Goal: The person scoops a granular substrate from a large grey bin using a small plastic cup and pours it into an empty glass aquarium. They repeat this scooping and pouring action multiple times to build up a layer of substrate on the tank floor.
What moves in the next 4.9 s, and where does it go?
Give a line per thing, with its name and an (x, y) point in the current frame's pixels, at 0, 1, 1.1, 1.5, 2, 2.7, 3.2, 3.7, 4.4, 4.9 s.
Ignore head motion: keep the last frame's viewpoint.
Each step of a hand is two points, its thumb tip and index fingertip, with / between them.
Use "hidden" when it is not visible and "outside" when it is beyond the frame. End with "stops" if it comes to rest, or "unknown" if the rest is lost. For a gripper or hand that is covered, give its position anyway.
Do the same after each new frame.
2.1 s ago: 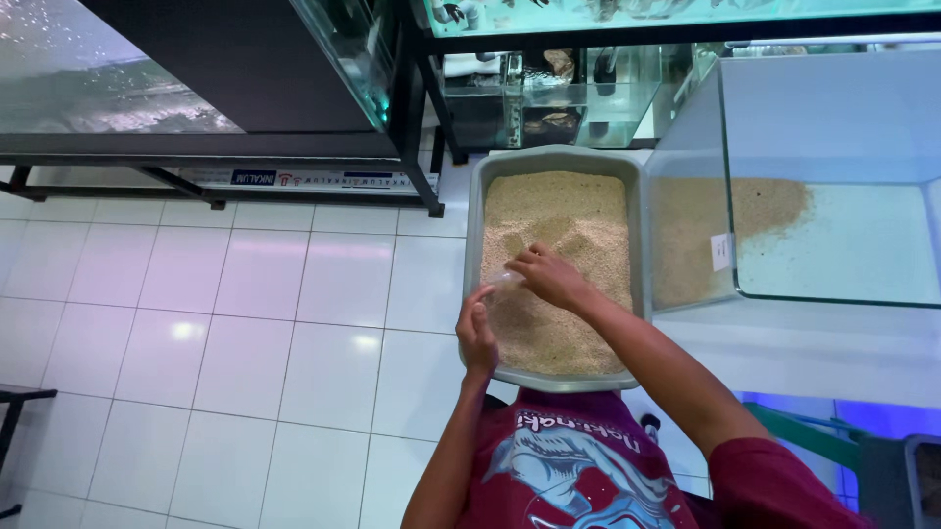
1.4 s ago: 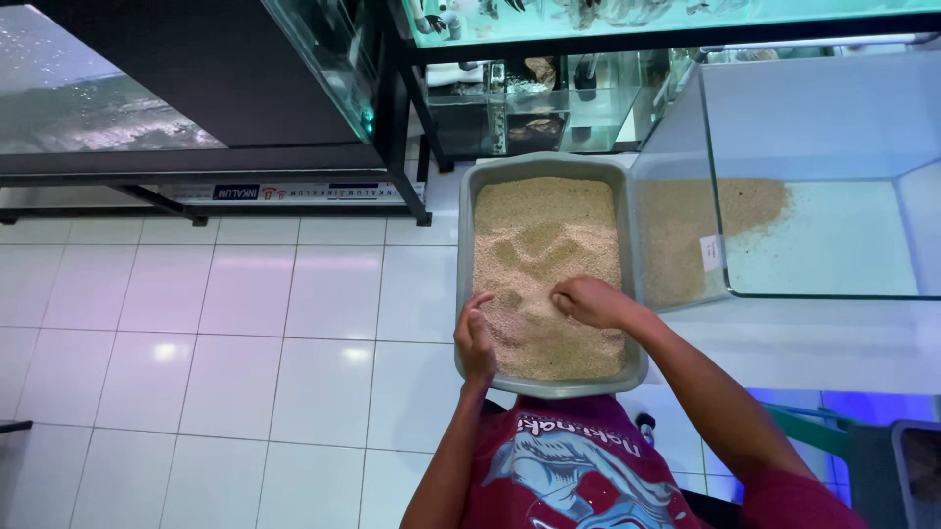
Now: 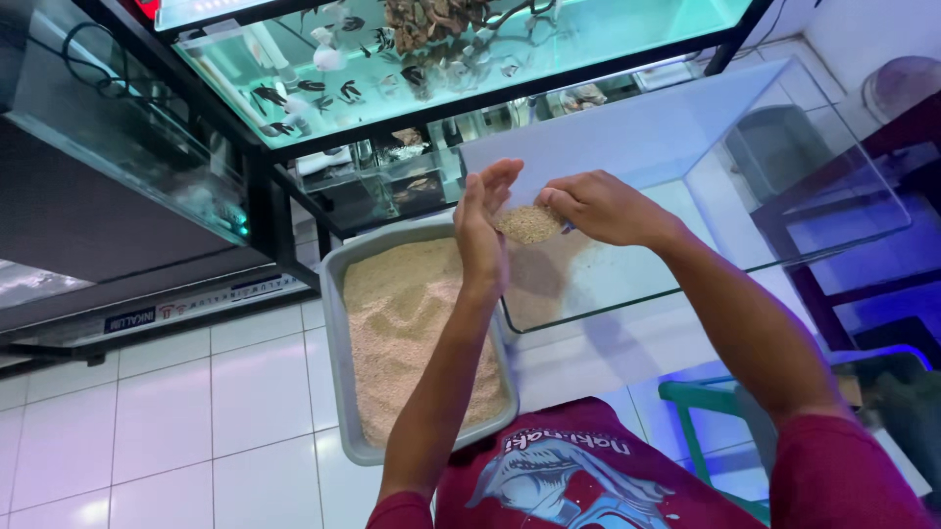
small clear plastic scoop with blue handle: (531, 223) (509, 218) (509, 217) (511, 236) (510, 237) (518, 219) (519, 214) (541, 219) (538, 228) (550, 215)
left hand: (471, 173)/(508, 160) (506, 168)/(515, 157) (506, 168)/(515, 156) (502, 168)/(512, 157) (503, 168)/(514, 158) (507, 167)/(517, 157) (510, 167)/(520, 158) (509, 167)/(519, 157) (513, 168)/(523, 158) (525, 172)/(536, 165)
right hand: (545, 184)/(539, 214) (502, 242)/(504, 220) (497, 244)/(499, 222) (511, 254)/(499, 231) (518, 252)/(510, 233) (520, 237)/(529, 214) (523, 232)/(541, 212) (542, 230)/(570, 219) (549, 240)/(559, 221) (563, 242)/(552, 196)

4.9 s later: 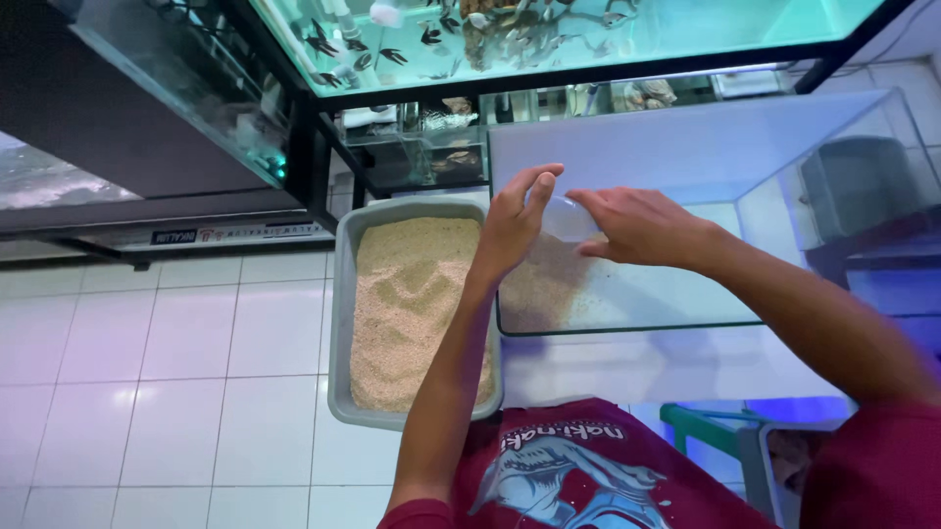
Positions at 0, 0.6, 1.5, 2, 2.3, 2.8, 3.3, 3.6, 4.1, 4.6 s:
small clear plastic scoop with blue handle: (570, 219) (455, 268) (422, 345) (397, 367) (396, 348) (367, 281) (507, 222) (591, 215) (581, 264) (565, 298)
left hand: (548, 171)/(565, 165) (421, 227)/(465, 223) (344, 357)/(370, 348) (342, 351)/(372, 342) (321, 331)/(362, 319) (315, 251)/(354, 231) (462, 177)/(507, 167) (556, 164)/(590, 164) (587, 210)/(591, 229) (581, 218)/(584, 236)
right hand: (578, 251)/(577, 199) (456, 286)/(456, 246) (436, 361)/(435, 341) (412, 360)/(418, 361) (409, 336)/(419, 353) (379, 254)/(392, 290) (531, 190)/(520, 225) (616, 191)/(609, 209) (593, 245)/(611, 257) (571, 288)/(588, 292)

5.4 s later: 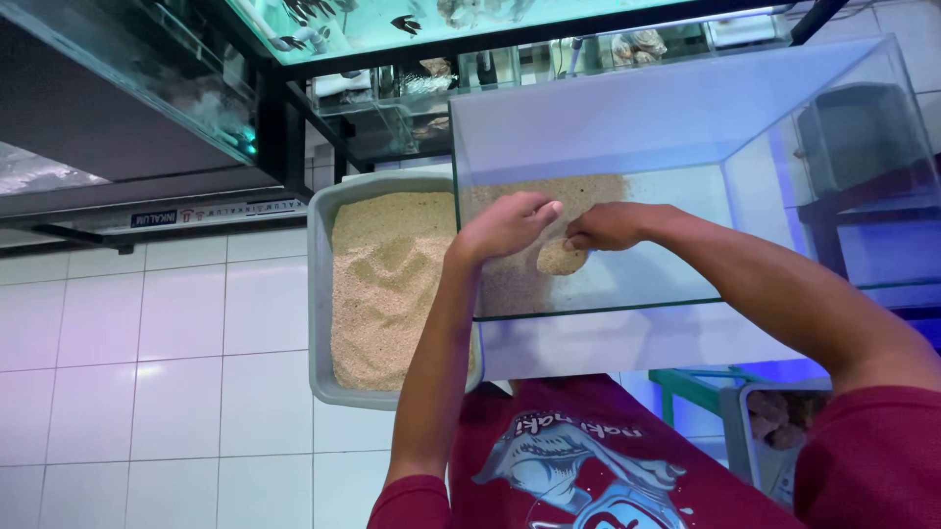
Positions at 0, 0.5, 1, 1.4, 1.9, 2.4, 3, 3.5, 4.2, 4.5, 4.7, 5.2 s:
small clear plastic scoop with blue handle: (562, 257) (566, 276) (550, 298) (544, 295) (550, 273) (565, 252) (579, 235) (598, 219) (626, 206) (632, 192) stops
left hand: (558, 205)/(557, 220) (555, 205)/(560, 217) (548, 179)/(560, 182) (548, 180)/(560, 189) (549, 183)/(562, 200) (551, 185)/(563, 199) (553, 188)/(558, 205) (555, 192)/(553, 211) (554, 197)/(557, 212) stops
right hand: (575, 244)/(582, 249) (571, 264)/(578, 266) (553, 283)/(560, 287) (552, 284)/(558, 287) (546, 258)/(573, 275) (555, 241)/(583, 259) (578, 227)/(591, 242) (597, 210)/(611, 229) (619, 198)/(642, 218) (624, 184)/(653, 207) (627, 183)/(654, 202) (624, 177)/(650, 184)

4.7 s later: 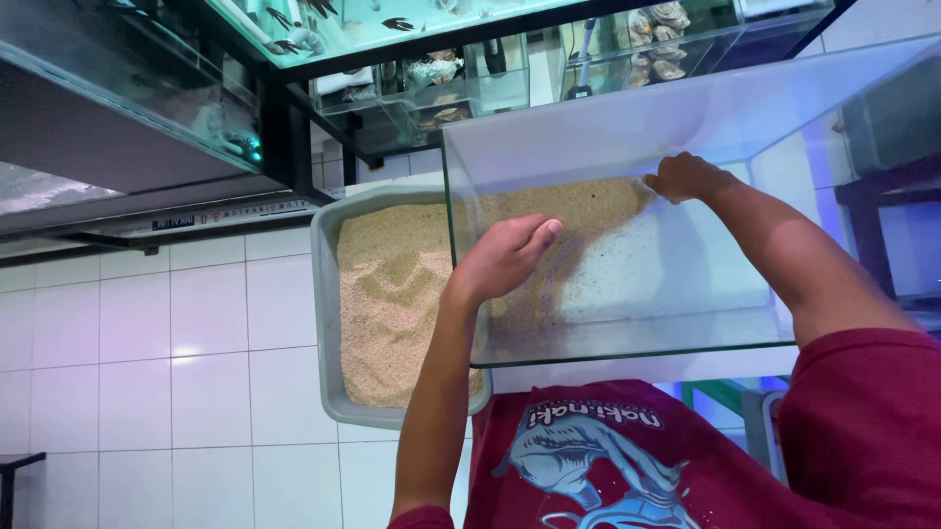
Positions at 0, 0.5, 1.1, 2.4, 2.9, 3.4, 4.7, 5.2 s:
small clear plastic scoop with blue handle: (648, 188) (645, 186) (645, 180) (528, 274) (374, 323) (408, 298) (345, 353) (400, 275)
left hand: (553, 228)/(564, 232) (555, 226)/(563, 234) (560, 222)/(567, 235) (489, 250)/(526, 219) (317, 316)/(361, 291) (333, 347)/(348, 326) (245, 357)/(291, 317) (357, 217)/(393, 204)
right hand: (642, 181)/(672, 200) (638, 177)/(667, 182) (641, 178)/(669, 172) (535, 266)/(555, 251) (377, 340)/(382, 310) (418, 312)/(416, 289) (361, 341)/(381, 355) (423, 260)/(438, 299)

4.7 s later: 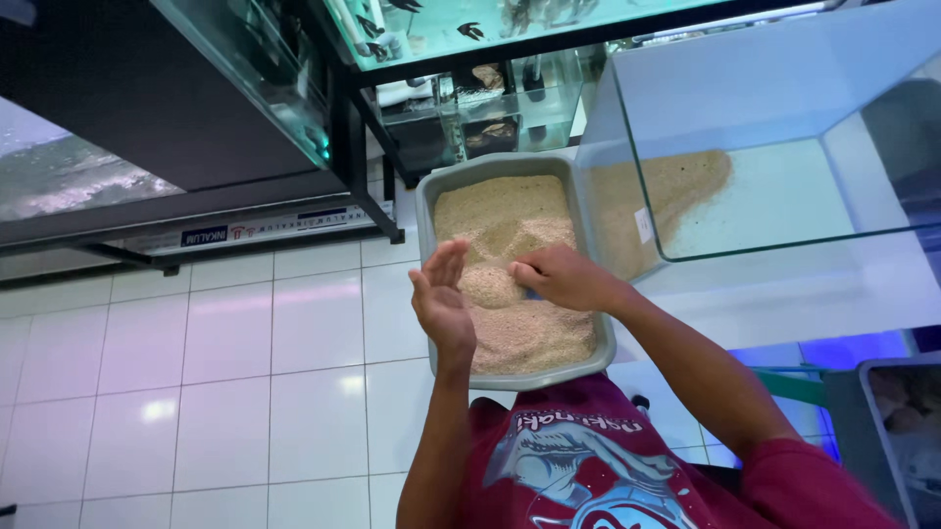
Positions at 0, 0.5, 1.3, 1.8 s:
small clear plastic scoop with blue handle: (493, 284) (613, 156) (779, 92) (752, 135)
left hand: (407, 274)/(448, 239) (550, 117)/(592, 99) (712, 59)/(750, 60) (750, 119)/(738, 110)
right hand: (514, 267)/(528, 286) (648, 131)/(645, 182) (807, 129)/(816, 100) (784, 152)/(783, 138)

